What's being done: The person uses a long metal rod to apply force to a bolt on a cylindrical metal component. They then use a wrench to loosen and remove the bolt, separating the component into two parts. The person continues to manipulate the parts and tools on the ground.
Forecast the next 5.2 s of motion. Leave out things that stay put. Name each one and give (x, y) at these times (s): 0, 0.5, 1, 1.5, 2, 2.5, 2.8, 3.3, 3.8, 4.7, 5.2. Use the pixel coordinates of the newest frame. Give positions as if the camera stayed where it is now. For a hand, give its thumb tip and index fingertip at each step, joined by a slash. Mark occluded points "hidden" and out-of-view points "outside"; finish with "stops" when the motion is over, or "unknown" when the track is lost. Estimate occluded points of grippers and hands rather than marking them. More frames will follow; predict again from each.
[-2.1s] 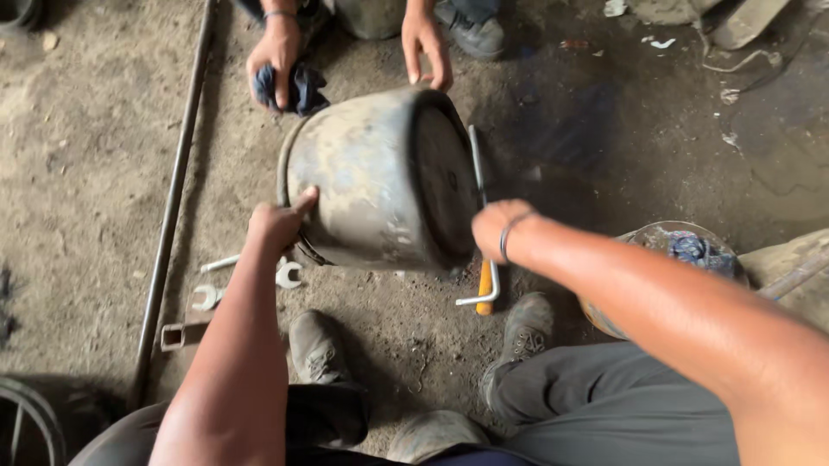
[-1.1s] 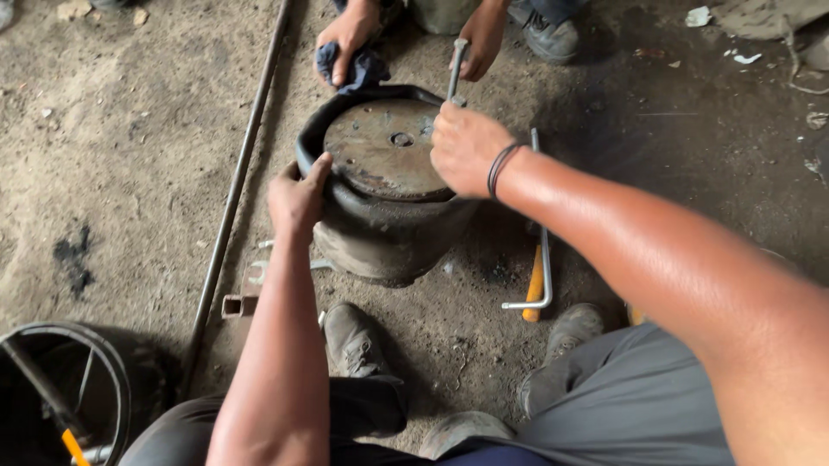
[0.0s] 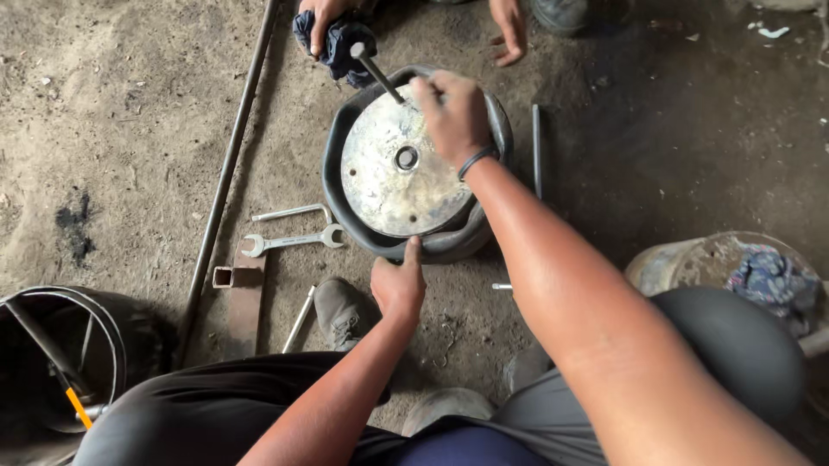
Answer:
rubber-sleeved cylinder with round metal plate: (414, 164) (431, 181) stops
L-shaped steel socket wrench: (294, 211) (294, 211) (294, 211) (294, 211) (246, 189) (236, 139) (267, 104) (511, 143) (467, 166) (467, 172) (463, 150)
long hex-head bolt: (434, 91) (500, 111) (510, 126) (503, 160) (498, 162) (503, 154) (503, 160) (502, 173) stops
left hand: (418, 238)/(400, 265) (442, 277)/(419, 294) (334, 169)/(340, 165) (270, 280)/(270, 275) (288, 209)/(289, 205) (257, 160)/(250, 152) (306, 134)/(295, 112) (411, 132)/(446, 137) (411, 146)/(459, 200) (415, 157)/(440, 174) (461, 152)/(465, 149)
right hand: (421, 76)/(436, 103) (493, 104)/(492, 129) (509, 120)/(499, 142) (513, 135)/(501, 158) (519, 135)/(506, 155) (498, 148)/(495, 148) (459, 144)/(471, 119) (509, 110)/(510, 113) (497, 122)/(485, 125) (496, 125)/(477, 128) (433, 131)/(436, 127)

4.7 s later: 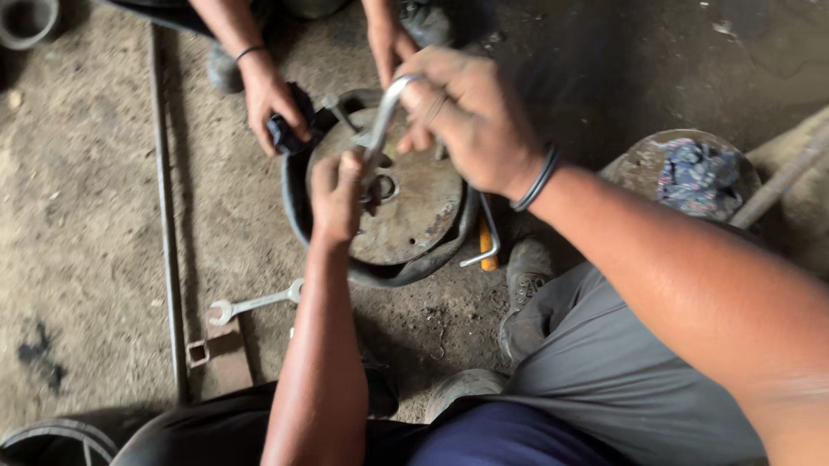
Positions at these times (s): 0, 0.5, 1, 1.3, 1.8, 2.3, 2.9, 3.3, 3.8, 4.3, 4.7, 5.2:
L-shaped steel socket wrench: (385, 119) (366, 124) (380, 150) (384, 155) (380, 157) (383, 152) (367, 162) (374, 168) (323, 209) (278, 219) (287, 224) (298, 205)
straight steel socket extension bar: (281, 336) (281, 336) (281, 336) (281, 336) (281, 336) (281, 336) (281, 336) (281, 336) (281, 336) (237, 346) (199, 353) (222, 79)
left hand: (351, 154)/(385, 165) (398, 140)/(401, 136) (398, 161)/(392, 139) (404, 168)/(394, 137) (405, 169)/(382, 134) (398, 184)/(388, 178) (384, 170)/(380, 109) (387, 180)/(371, 135) (152, 239)/(152, 253) (307, 370)/(306, 372) (227, 340)/(226, 354) (190, 4)/(240, 47)
right hand: (406, 84)/(392, 97) (358, 122)/(360, 119) (368, 125)/(365, 138) (382, 101)/(380, 144) (380, 110)/(372, 142) (378, 105)/(378, 146) (492, 21)/(440, 58) (426, 43)/(416, 70) (337, 190)/(336, 156) (318, 188)/(308, 178) (307, 200)/(306, 187) (315, 131)/(317, 151)

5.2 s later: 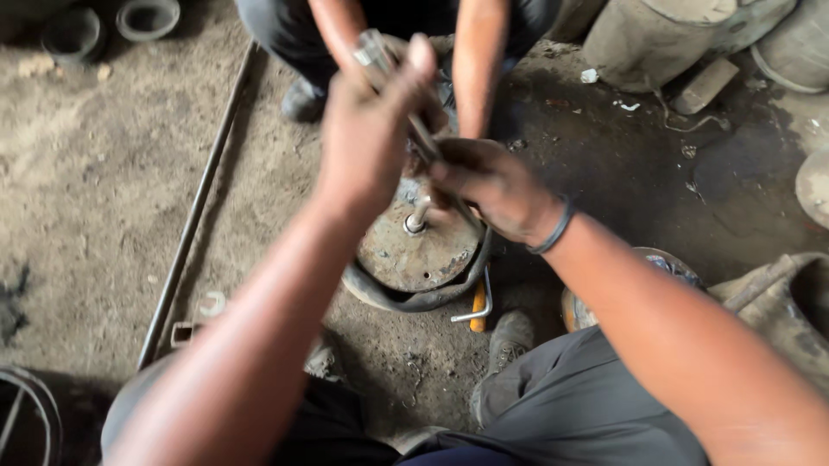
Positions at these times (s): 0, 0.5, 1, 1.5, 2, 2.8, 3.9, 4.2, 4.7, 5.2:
L-shaped steel socket wrench: (422, 207) (448, 196) (456, 197) (467, 202) (466, 201) (465, 206) (457, 229) (456, 237) (444, 207) (450, 198)
straight steel socket extension bar: (404, 106) (550, 222) (555, 215) (587, 219) (601, 214) (566, 211) (427, 141) (349, 250) (372, 265) hidden
left hand: (421, 59)/(421, 92) (456, 169)/(448, 196) (466, 162)/(462, 191) (489, 178)/(465, 202) (500, 199)/(484, 205) (500, 230)/(497, 220) (488, 235)/(498, 232) (487, 225)/(487, 223) (429, 320)/(433, 284) (460, 203)/(458, 202)
right hand: (440, 163)/(422, 177) (548, 230)/(570, 240) (528, 222)/(559, 232) (521, 223)/(558, 228) (520, 216)/(549, 215) (628, 200)/(618, 203) (332, 94)/(334, 96) (255, 275)/(260, 273) (280, 327)/(282, 318) (287, 335)/(283, 324)

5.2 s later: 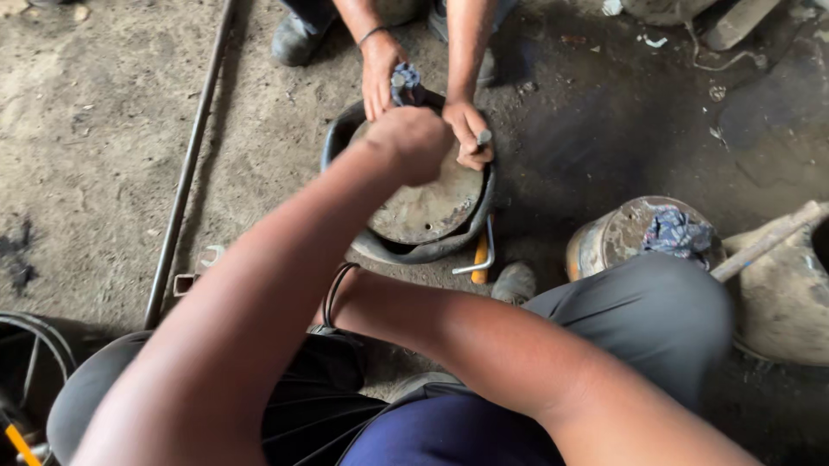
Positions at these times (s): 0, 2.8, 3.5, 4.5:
L-shaped steel socket wrench: (414, 153) (422, 182) (408, 156) (416, 130)
straight steel socket extension bar: hidden (379, 102) (299, 208) (358, 226)
left hand: (426, 158)/(425, 157) (460, 191)/(450, 201) (415, 224)/(404, 197) (431, 133)/(427, 134)
right hand: (260, 303)/(258, 293) (265, 57)/(278, 39) (242, 272)/(224, 252) (302, 383)/(302, 315)

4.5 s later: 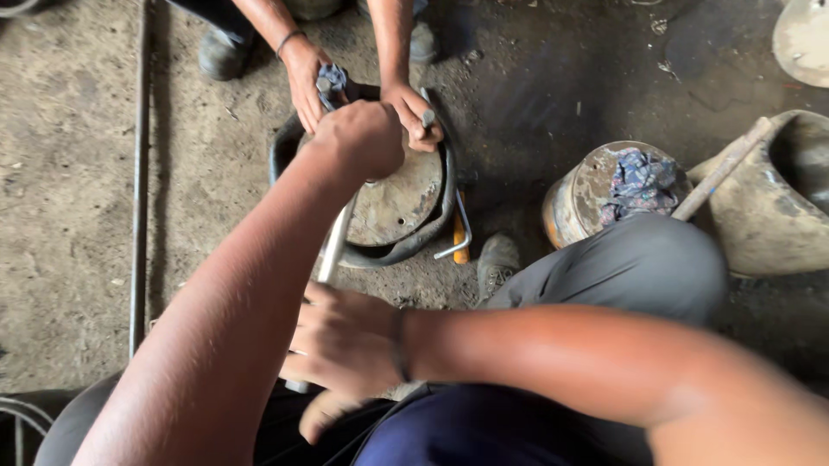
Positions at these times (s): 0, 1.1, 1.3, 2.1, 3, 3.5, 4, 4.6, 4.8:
L-shaped steel socket wrench: (364, 153) (393, 139) (377, 153) (363, 167) (413, 154) (389, 134) (375, 145) (375, 172) (375, 180)
straight steel socket extension bar: (329, 265) (483, 69) (383, 51) (292, 271) (478, 210) (457, 68) (326, 84) (272, 168) (284, 228)
left hand: (381, 148)/(378, 149) (433, 151)/(406, 175) (415, 175)/(402, 199) (399, 178)/(367, 172) (429, 186)/(404, 152) (393, 140)/(381, 141) (380, 168)/(371, 175) (274, 173)/(268, 158) (291, 256)/(280, 224)
right hand: (311, 439)/(295, 370) (535, 4)/outside (378, 16)/(382, 11) (241, 401)/(255, 348) (529, 263)/(496, 214) (486, 40)/(500, 45) (307, 86)/(309, 68) (278, 187)/(295, 197) (292, 236)/(309, 246)

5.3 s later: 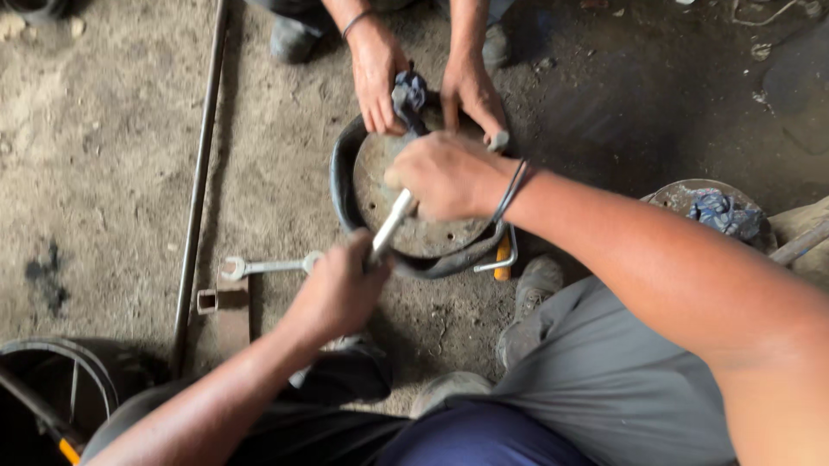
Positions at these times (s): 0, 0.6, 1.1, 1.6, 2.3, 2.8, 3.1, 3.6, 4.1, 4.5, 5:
L-shaped steel socket wrench: (425, 175) (426, 190) (433, 187) (421, 166) (413, 149) (420, 154) (417, 147) (420, 145) (426, 122) (396, 153) (394, 178)
straight steel socket extension bar: (382, 242) (358, 251) (353, 271) (275, 288) hidden hidden hidden hidden hidden hidden hidden
left hand: (393, 264)/(379, 265) (378, 257)/(354, 261) (363, 287)/(346, 289) (290, 294)/(296, 292) (377, 134)/(378, 135) (425, 135)/(434, 129) (421, 156)/(420, 135) (430, 180)/(423, 167) (418, 172)/(412, 169) (419, 171)/(423, 167) (392, 148)/(413, 141)
right hand: (415, 195)/(424, 195) (415, 184)/(428, 189) (425, 177)/(445, 184) (395, 191)/(436, 143) (381, 174)/(440, 156) (416, 172)/(437, 163) (423, 157)/(431, 149) (404, 111)/(403, 138) (398, 131)/(409, 134) (415, 150)/(406, 150) (363, 185)/(395, 176)

